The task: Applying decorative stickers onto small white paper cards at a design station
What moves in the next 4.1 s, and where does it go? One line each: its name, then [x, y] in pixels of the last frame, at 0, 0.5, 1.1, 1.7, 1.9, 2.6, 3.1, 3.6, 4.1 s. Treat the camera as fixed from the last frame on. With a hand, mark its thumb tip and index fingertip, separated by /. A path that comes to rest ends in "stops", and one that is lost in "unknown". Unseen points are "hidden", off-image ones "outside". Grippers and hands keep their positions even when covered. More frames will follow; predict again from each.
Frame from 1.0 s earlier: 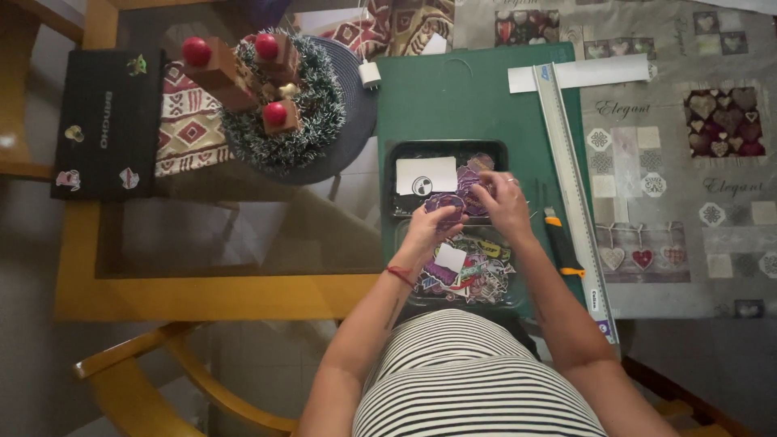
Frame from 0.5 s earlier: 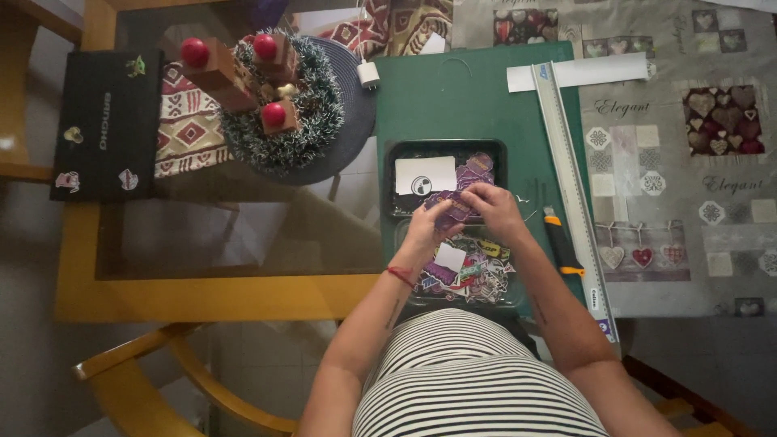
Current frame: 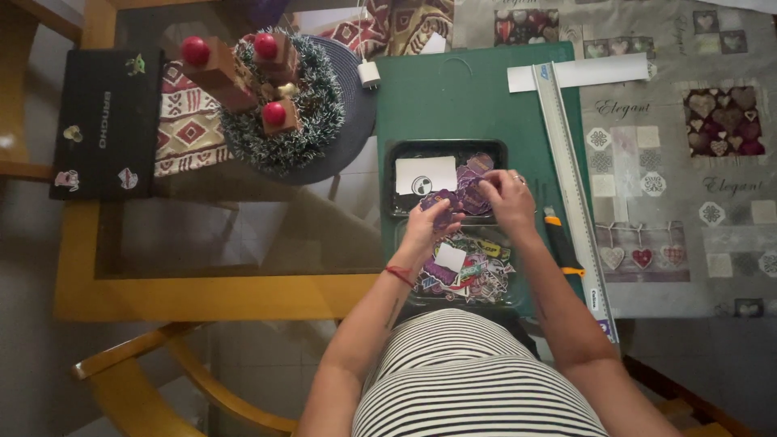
left hand: [450, 199]/[445, 199] [457, 203]/[453, 203] [452, 208]/[452, 200] [460, 205]/[453, 202] [460, 204]/[452, 201] [462, 211]/[456, 201] [447, 209]/[448, 201] [458, 205]/[456, 198] [459, 207]/[457, 202]
right hand: [480, 184]/[485, 178] [458, 196]/[460, 199] [479, 188]/[486, 175] [454, 204]/[461, 205] [455, 200]/[458, 203] [453, 203]/[459, 196] [480, 181]/[483, 171] [462, 191]/[464, 191] [465, 188]/[465, 184]

